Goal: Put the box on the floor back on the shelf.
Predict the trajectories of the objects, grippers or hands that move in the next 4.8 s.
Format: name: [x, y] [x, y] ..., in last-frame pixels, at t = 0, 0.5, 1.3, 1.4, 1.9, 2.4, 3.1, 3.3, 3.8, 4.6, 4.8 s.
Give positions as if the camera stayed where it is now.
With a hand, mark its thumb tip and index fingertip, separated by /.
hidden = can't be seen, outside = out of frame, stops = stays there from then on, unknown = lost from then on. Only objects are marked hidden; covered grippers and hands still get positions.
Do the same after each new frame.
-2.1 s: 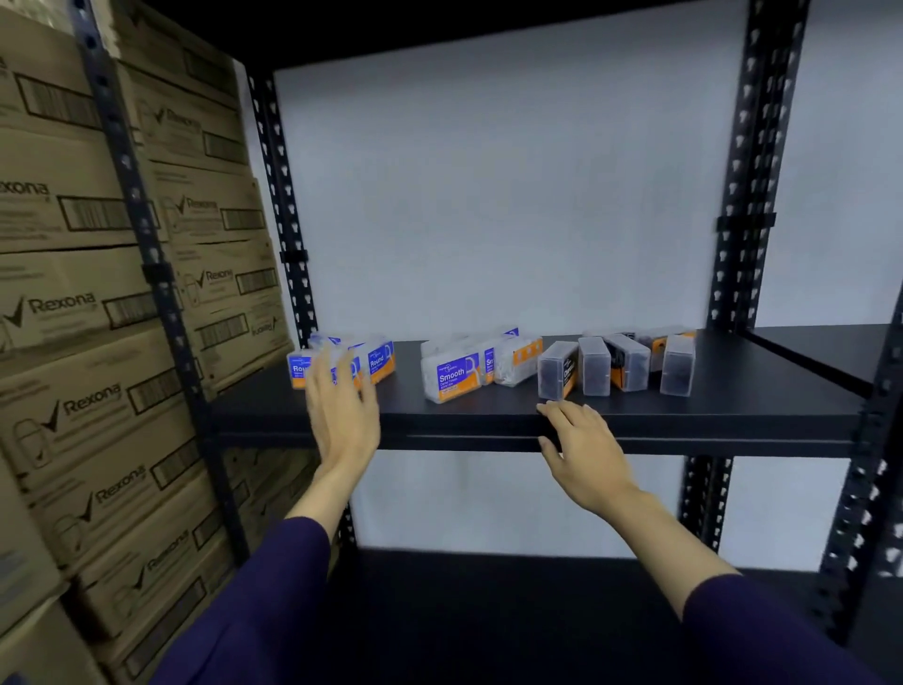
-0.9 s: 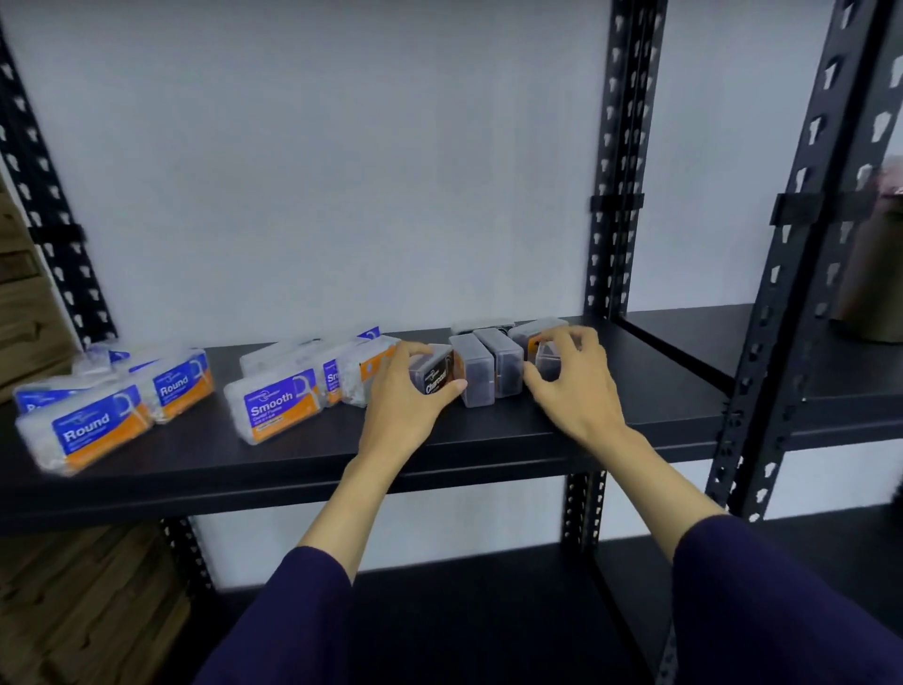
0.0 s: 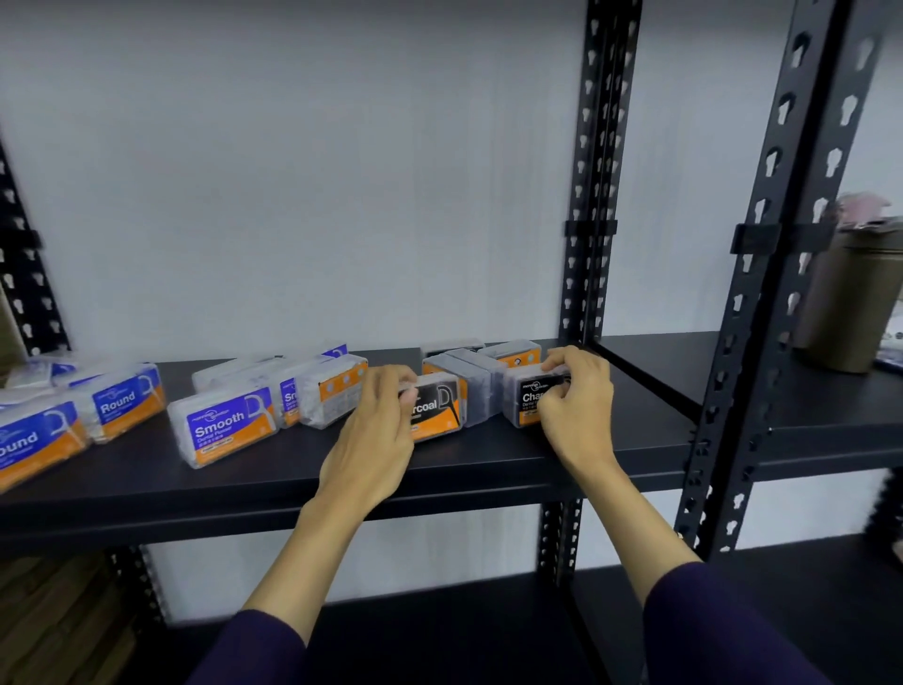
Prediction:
black Charcoal flosser box: [430, 407] [436, 403] [457, 408] [461, 409] [478, 399] [464, 402] stops
black Charcoal flosser box: [459, 386] [459, 386] [459, 386] [459, 386] [459, 386] [459, 386] [466, 368] [458, 365] stops
left hand: [410, 386]/[419, 383] [435, 411]/[445, 360] [461, 423]/[431, 397] [464, 423]/[437, 398] [484, 410]/[457, 403] [462, 401]/[452, 383] [460, 366]/[459, 352] [456, 361]/[452, 348] [456, 335]/[464, 335] [468, 393]/[474, 369] [474, 400]/[479, 369]
right hand: [568, 401]/[542, 371] [562, 401]/[526, 370] [548, 386]/[543, 376] [546, 384]/[542, 373] [546, 374]/[546, 363] [554, 366]/[546, 362] [494, 345]/[484, 336] [498, 351]/[486, 335] [520, 319]/[514, 311] [549, 392]/[542, 367] [546, 398]/[541, 370]

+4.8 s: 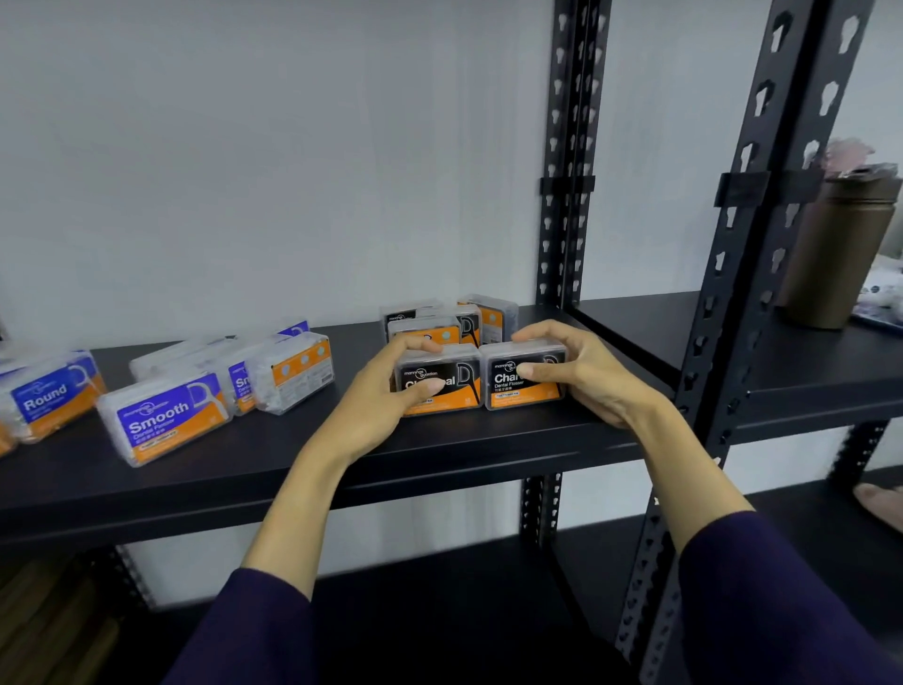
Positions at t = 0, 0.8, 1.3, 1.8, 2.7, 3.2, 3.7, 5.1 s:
black Charcoal flosser box: [425, 335] [425, 335] [427, 337] [425, 339] [413, 340] [420, 336] [397, 343] [438, 350]
black Charcoal flosser box: [491, 319] [491, 319] [491, 319] [515, 318] [528, 326] [526, 327] [525, 327] [521, 342]
left hand: [442, 376]/[446, 344] [445, 368]/[441, 331] [416, 328]/[423, 312] [410, 347]/[418, 321] [399, 322]/[406, 315] [441, 310]/[379, 294] [398, 330]/[388, 334] [457, 398]/[433, 333]
right hand: [519, 371]/[513, 341] [523, 364]/[515, 340] [514, 279]/[505, 269] [515, 317]/[510, 297] [519, 330]/[517, 316] [518, 330]/[514, 314] [518, 335]/[518, 322] [526, 385]/[516, 337]

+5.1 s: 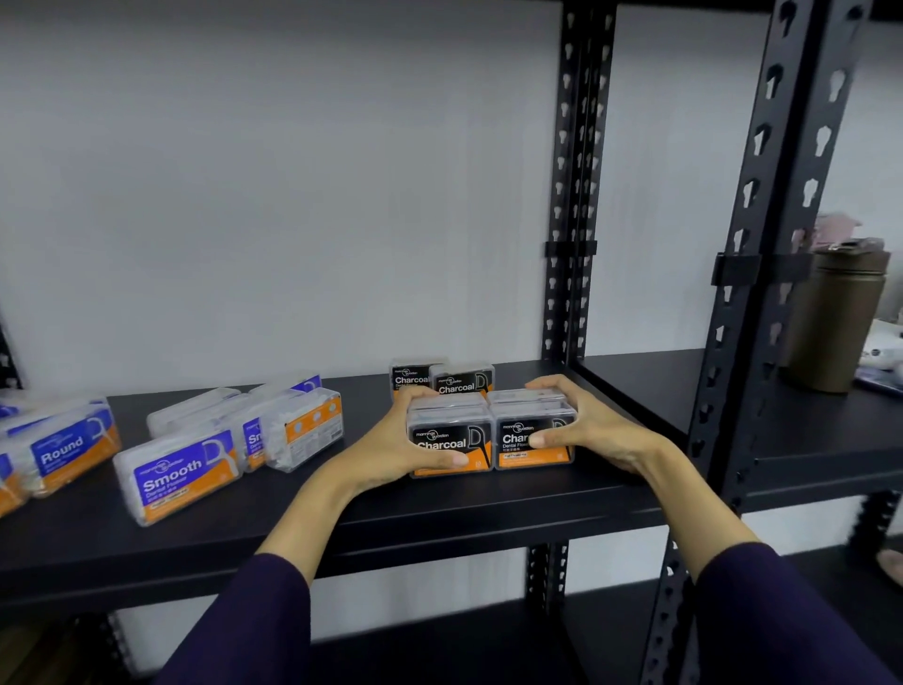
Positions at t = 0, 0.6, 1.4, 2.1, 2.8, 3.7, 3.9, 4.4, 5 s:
black Charcoal flosser box: [463, 381] [463, 381] [464, 383] [517, 387] [517, 387] [515, 388] stops
black Charcoal flosser box: [416, 376] [416, 376] [421, 381] [425, 385] [445, 393] stops
left hand: [465, 459]/[442, 392] [464, 460]/[442, 395] [462, 382]/[458, 360] [459, 349]/[457, 338] [446, 360]/[449, 363] [474, 451]/[447, 390] [479, 450]/[451, 388] [480, 449]/[448, 388] [343, 350]/[355, 344]
right hand: [534, 449]/[524, 397] [530, 449]/[524, 383] [530, 448]/[528, 378] [530, 446]/[536, 371] [528, 447]/[536, 373] [526, 446]/[513, 397] [529, 443]/[514, 396] [526, 437]/[522, 388] [480, 329]/[461, 324]

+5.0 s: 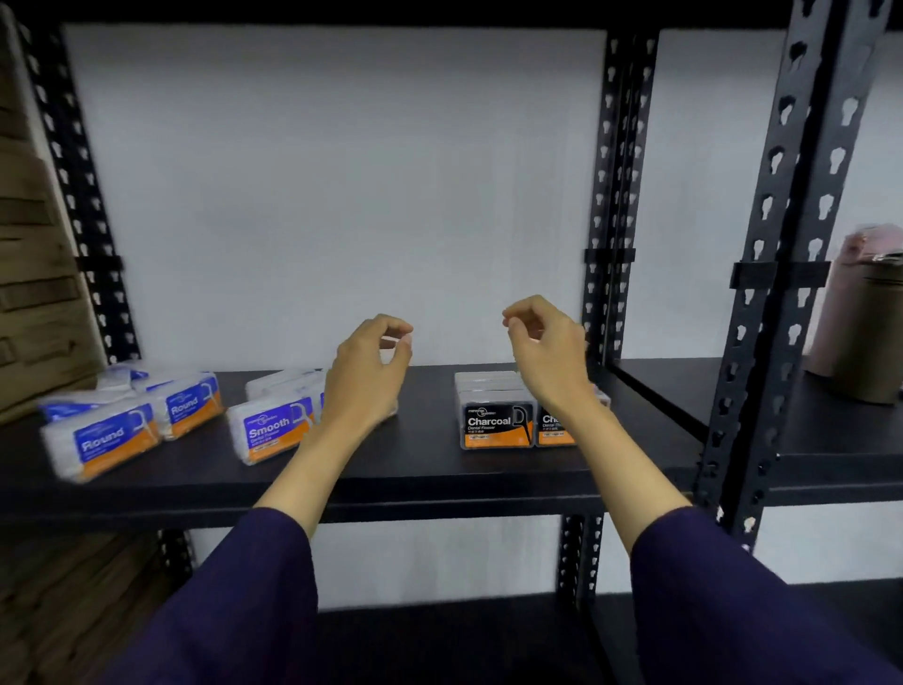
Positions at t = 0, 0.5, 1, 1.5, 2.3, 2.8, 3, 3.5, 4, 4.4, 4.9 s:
blue Smooth flosser box: hidden hidden [359, 404] [344, 421] [352, 424] [346, 423] [346, 422] [351, 423] stops
blue Smooth flosser box: [328, 398] [328, 398] [328, 398] [328, 398] [328, 398] [328, 398] [328, 398] [338, 386] [358, 391] stops
blue Smooth flosser box: hidden hidden hidden [286, 383] [286, 383] [286, 383] [286, 383] [293, 385] [299, 386] stops
left hand: [404, 334]/[413, 330] [303, 417]/[287, 384] [311, 425]/[291, 388] [302, 431]/[289, 392] [296, 437]/[287, 395] [311, 439]/[293, 390] [310, 432]/[273, 375] [333, 381]/[333, 367] [353, 382]/[362, 381] [305, 390]/[296, 369] [291, 392]/[287, 383]
right hand: [518, 321]/[502, 316] [329, 415]/[331, 373] [331, 410]/[360, 373] [327, 393]/[344, 390] [334, 435]/[350, 397] [327, 432]/[343, 393] [323, 429]/[344, 385] [328, 420]/[376, 364] [333, 420]/[387, 363] [340, 427]/[379, 367] [340, 427]/[371, 373]

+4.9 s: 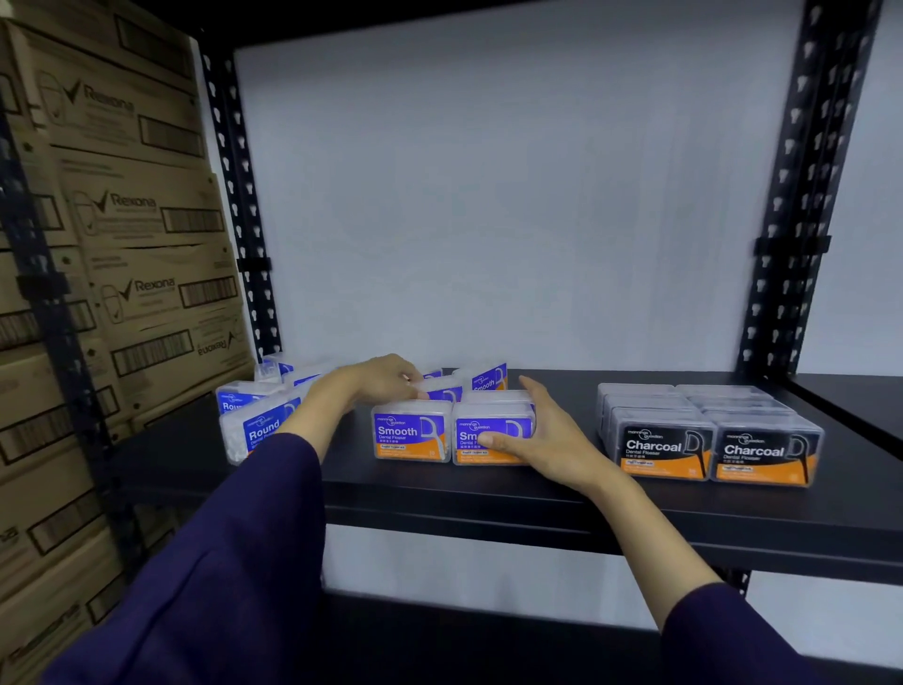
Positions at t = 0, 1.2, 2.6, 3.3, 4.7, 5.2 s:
blue Smooth flosser box: [435, 390] [418, 400] stops
left hand: [426, 394]/[418, 383] [435, 431]/[423, 393] [462, 354]/[473, 353] [426, 378]/[436, 378] [423, 446]/[418, 392] [421, 416]/[402, 376]
right hand: [483, 437]/[509, 380] [476, 435]/[505, 398] [478, 439]/[518, 382] [473, 438]/[497, 397] stops

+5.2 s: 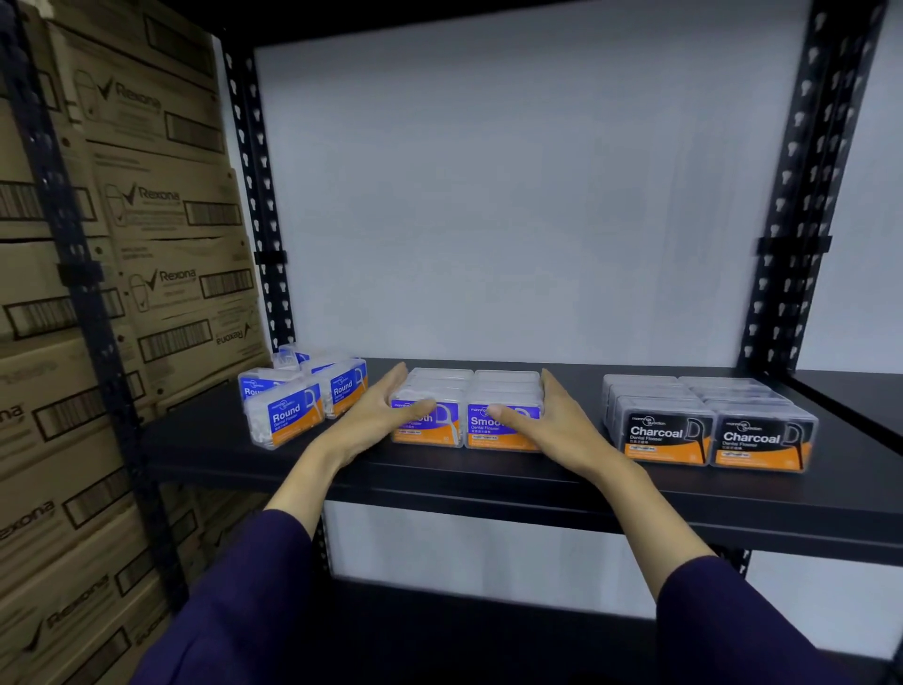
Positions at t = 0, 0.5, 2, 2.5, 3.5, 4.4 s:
blue Round flosser box: [286, 412] hidden [263, 403] stops
blue Round flosser box: [343, 386] [343, 386] [343, 386] [343, 386] [331, 408] [334, 410]
blue Round flosser box: [261, 386] [261, 386] [263, 375] [274, 381] stops
left hand: [435, 401]/[416, 364] [324, 342]/[331, 331] [281, 417]/[265, 350] [274, 422]/[279, 371] [274, 413]/[269, 374] [246, 351]/[251, 349]
right hand: [488, 407]/[510, 382] [416, 323]/[418, 303] [330, 357]/[332, 344] [340, 375]/[342, 361] [320, 406]/[337, 385] [298, 352]/[316, 359]

